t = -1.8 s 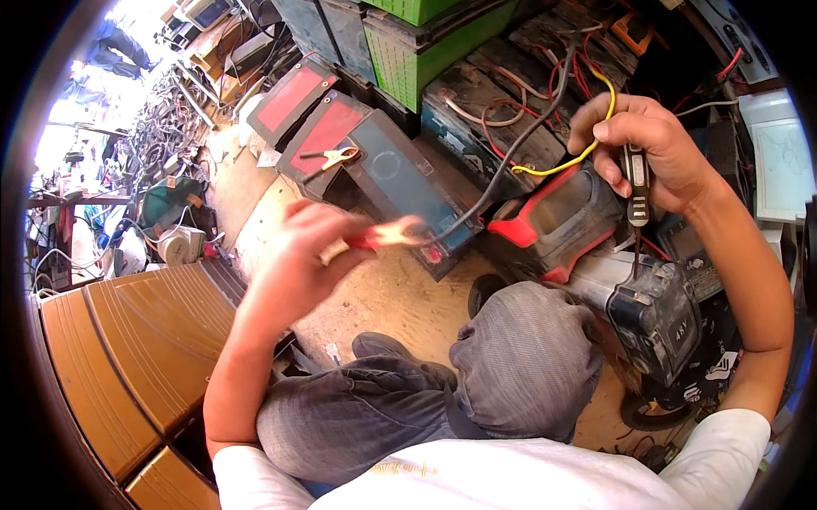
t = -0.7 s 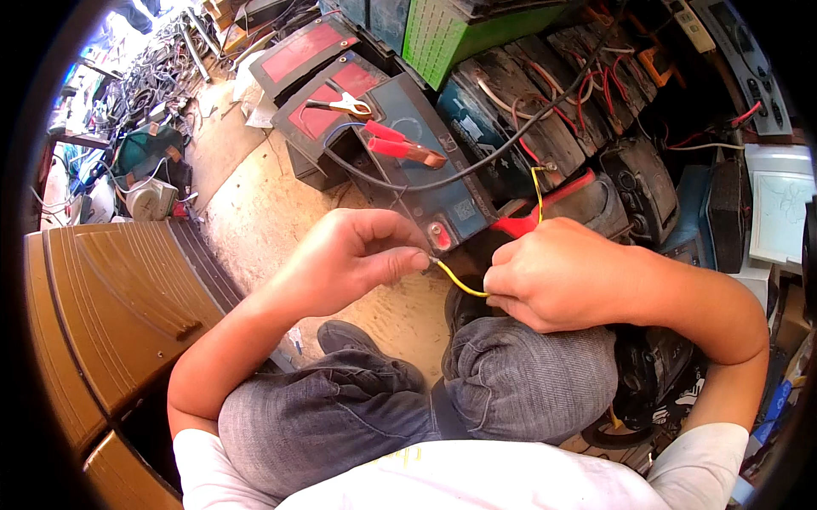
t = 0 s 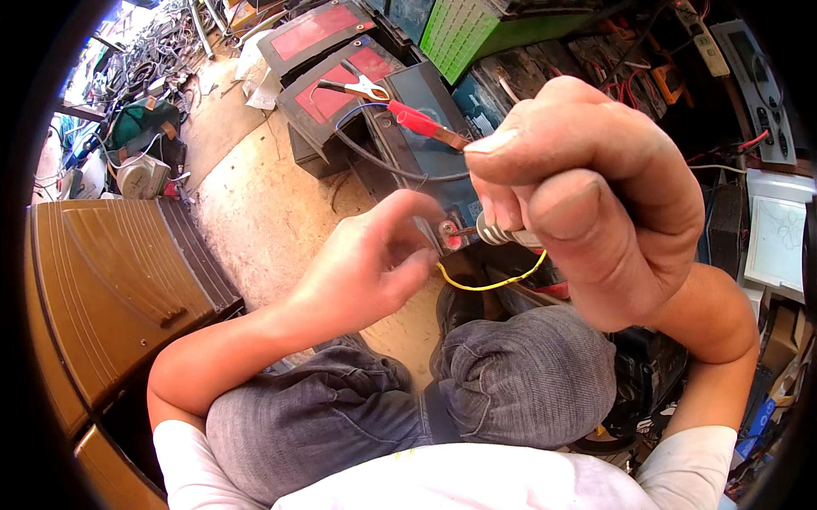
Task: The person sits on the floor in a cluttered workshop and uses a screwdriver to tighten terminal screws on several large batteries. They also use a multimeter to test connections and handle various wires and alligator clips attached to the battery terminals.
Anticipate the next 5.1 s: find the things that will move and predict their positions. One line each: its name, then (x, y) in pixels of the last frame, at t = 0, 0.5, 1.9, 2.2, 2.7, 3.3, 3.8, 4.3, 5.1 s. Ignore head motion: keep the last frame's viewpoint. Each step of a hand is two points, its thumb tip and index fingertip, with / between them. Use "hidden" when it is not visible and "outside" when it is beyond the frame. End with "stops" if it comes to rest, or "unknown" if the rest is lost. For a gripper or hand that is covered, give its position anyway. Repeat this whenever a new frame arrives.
grey and white screwdriver: (495, 229) (495, 216) hidden hidden (491, 240) (501, 245) (540, 194) (528, 204) (496, 205)
yellow jumper wire: (500, 283) (505, 287) hidden hidden (473, 237) (476, 236) (495, 226) (478, 227) (472, 255)
left hand: (425, 261)/(432, 219) (429, 261)/(435, 222) (439, 236)/(437, 214) (479, 260)/(475, 238) (439, 234)/(447, 215) (446, 236)/(450, 217) (436, 222)/(444, 198) (408, 228)/(391, 220) (413, 223)/(413, 225)
right hand: (587, 227)/(489, 146) (579, 189)/(481, 124) (473, 241)/(472, 182) (527, 284)/(494, 247) (524, 274)/(513, 242) (530, 274)/(518, 247) (576, 205)/(576, 165) (566, 206)/(561, 178) (520, 210)/(531, 188)

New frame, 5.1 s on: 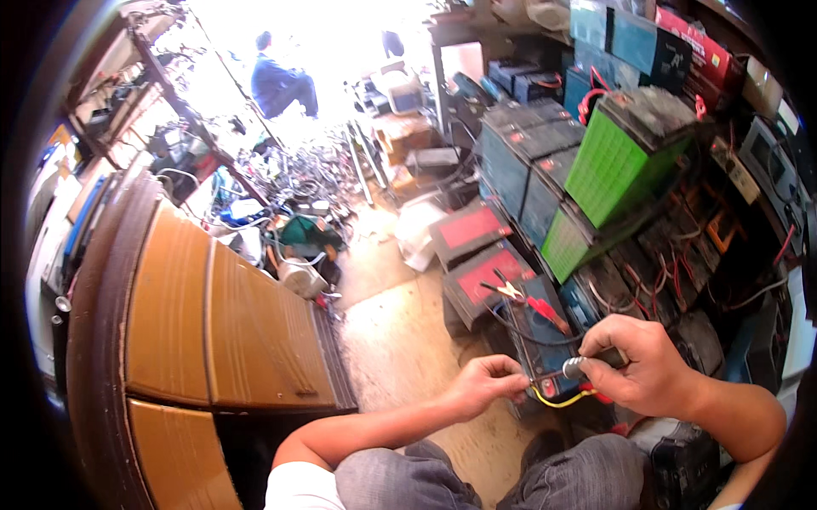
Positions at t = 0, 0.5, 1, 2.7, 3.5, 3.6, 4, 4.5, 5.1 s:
grey and white screwdriver: (577, 367) (554, 395) (589, 388) hidden hidden hidden hidden hidden hidden
yellow jumper wire: (562, 404) (559, 418) (574, 418) hidden hidden hidden hidden hidden hidden
left hand: (527, 380)/(526, 381) (532, 393)/(538, 383) (522, 400)/(565, 355) (542, 374)/(553, 355) (526, 367)/(532, 366) (529, 366)/(536, 370) (508, 369)/(519, 357) (522, 370)/(532, 358) (520, 331)/(530, 308)
right hand: (588, 370)/(594, 358) (570, 411)/(572, 397) (600, 401)/(605, 391) (577, 398)/(563, 382) (579, 380)/(577, 365) (572, 373)/(571, 358) (572, 377)/(574, 362) (587, 388)/(591, 376) (595, 400)/(591, 386)

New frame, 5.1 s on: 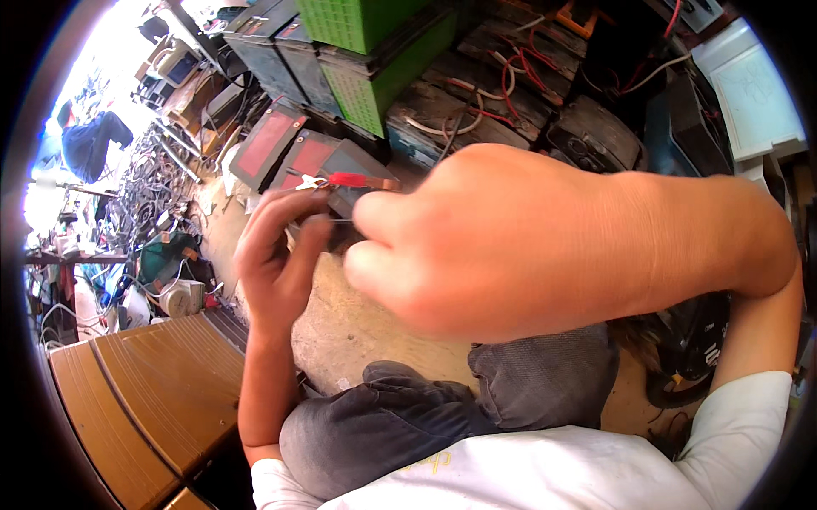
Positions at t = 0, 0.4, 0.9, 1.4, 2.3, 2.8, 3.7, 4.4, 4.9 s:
grey and white screwdriver: hidden (478, 186) (522, 171) (519, 179) (785, 259) hidden hidden hidden (733, 249)
red alligator clip: (360, 181) (379, 192) (397, 267) (395, 266) (411, 242) stops
left hand: (327, 226)/(322, 193) (354, 206)/(369, 176) (385, 294)/(385, 253) (377, 290)/(380, 258) (453, 316)/(472, 287) (340, 297)/(346, 248) (411, 194)/(423, 180) (409, 130)/(400, 123) (410, 140)/(402, 135)
right hand: (453, 269)/(433, 255) (515, 213)/(496, 163) (546, 216)/(542, 152) (530, 227)/(534, 160) (796, 231)/(790, 210) (696, 276)/(698, 271) (708, 227)/(711, 227) (687, 276)/(690, 270) (723, 191)/(717, 194)

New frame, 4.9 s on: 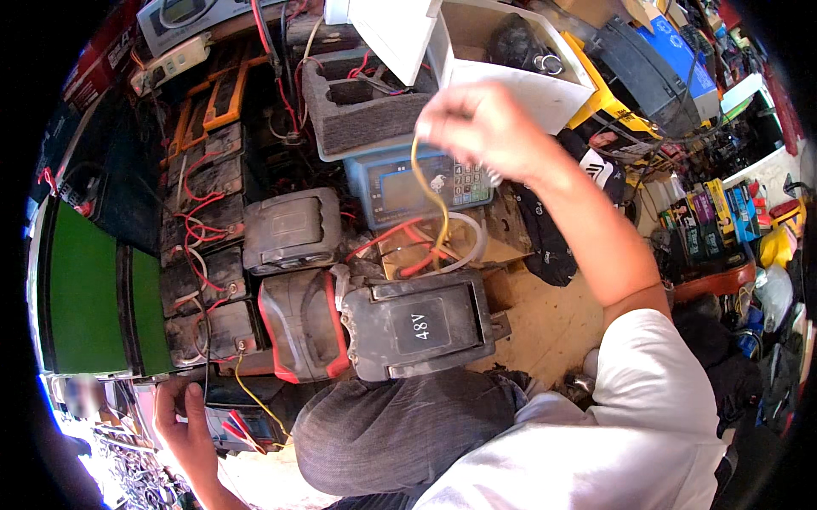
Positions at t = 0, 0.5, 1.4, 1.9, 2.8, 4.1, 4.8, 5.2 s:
grey and white screwdriver: (490, 171) (369, 236) (181, 363) (199, 362) (139, 345) (144, 357) (139, 351) (139, 343)
yellow jumper wire: (435, 199) (303, 289) (158, 410) (170, 393) (186, 459) (185, 459) (180, 453) (180, 450)

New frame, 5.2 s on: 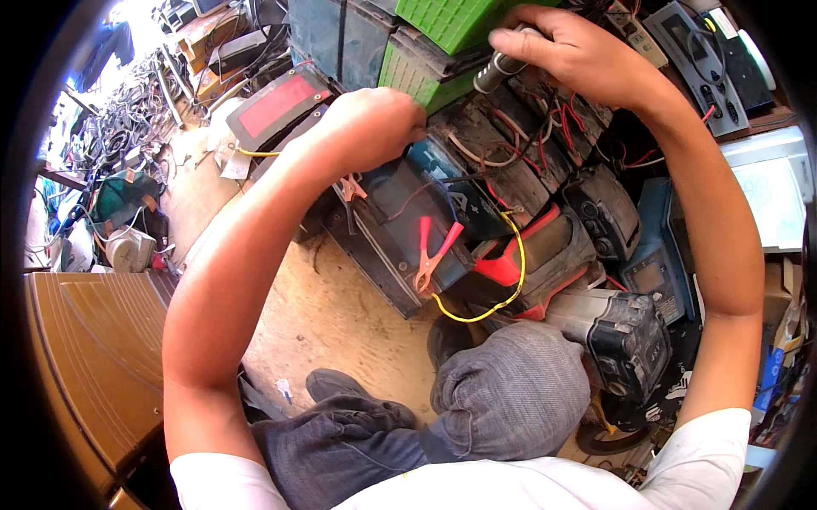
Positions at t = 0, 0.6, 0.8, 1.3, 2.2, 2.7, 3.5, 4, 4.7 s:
grey and white screwdriver: (493, 73) (488, 71) (490, 72) (505, 76) (513, 77) (518, 78) (529, 82) (556, 122) (475, 181)
yellow jumper wire: (260, 153) (266, 164) (266, 164) (267, 166) (286, 152) (288, 155) (280, 158) (307, 138) (356, 108)
left hand: (414, 134)/(406, 133) (418, 133)/(409, 129) (420, 134)/(412, 129) (419, 132)/(411, 128) (418, 131)/(412, 127) (417, 128)/(414, 127) (420, 125)/(410, 123) (357, 125)/(356, 123) (368, 126)/(364, 122)
right hand: (504, 47)/(495, 41) (495, 45)/(492, 48) (496, 43)/(496, 51) (524, 55)/(511, 50) (525, 46)/(523, 44) (534, 60)/(531, 55) (553, 68)/(550, 65) (583, 132)/(573, 118) (539, 253)/(535, 239)

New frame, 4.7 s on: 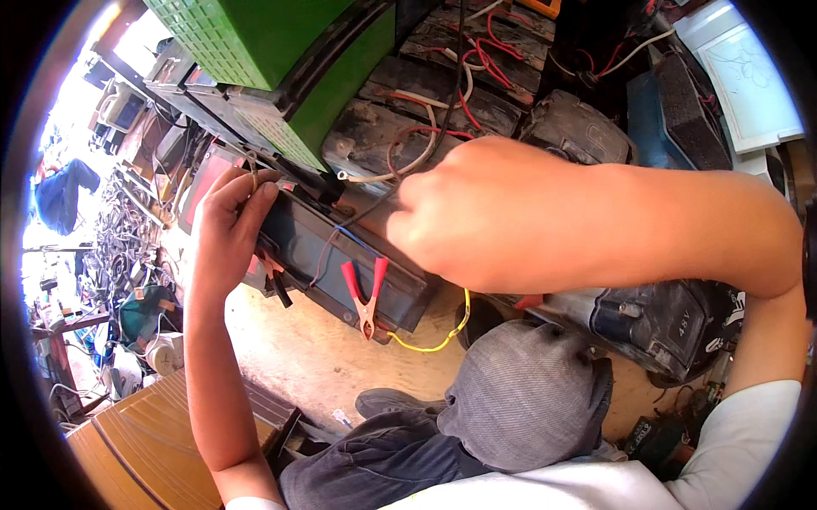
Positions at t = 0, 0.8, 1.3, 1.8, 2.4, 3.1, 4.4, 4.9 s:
grey and white screwdriver: (364, 213) (363, 208) (356, 210) (451, 217) (446, 162) (418, 92) (391, 113) (383, 117)
yellow jumper wire: (254, 176) (263, 177) (264, 177) (285, 185) (320, 199) (269, 173) (204, 183) (204, 191)
left hand: (270, 187)/(271, 181) (278, 190)/(278, 180) (280, 188)/(281, 180) (305, 207)/(297, 183) (339, 232)/(334, 203) (300, 197)/(296, 173) (326, 186)/(321, 177) (328, 184)/(324, 177)
right hand: (476, 263)/(469, 243) (411, 243)/(409, 238) (404, 229)/(401, 224) (532, 217)/(519, 185) (656, 206)/(644, 82) (545, 79)/(492, 13) (429, 106)/(427, 69) (421, 106)/(417, 63)

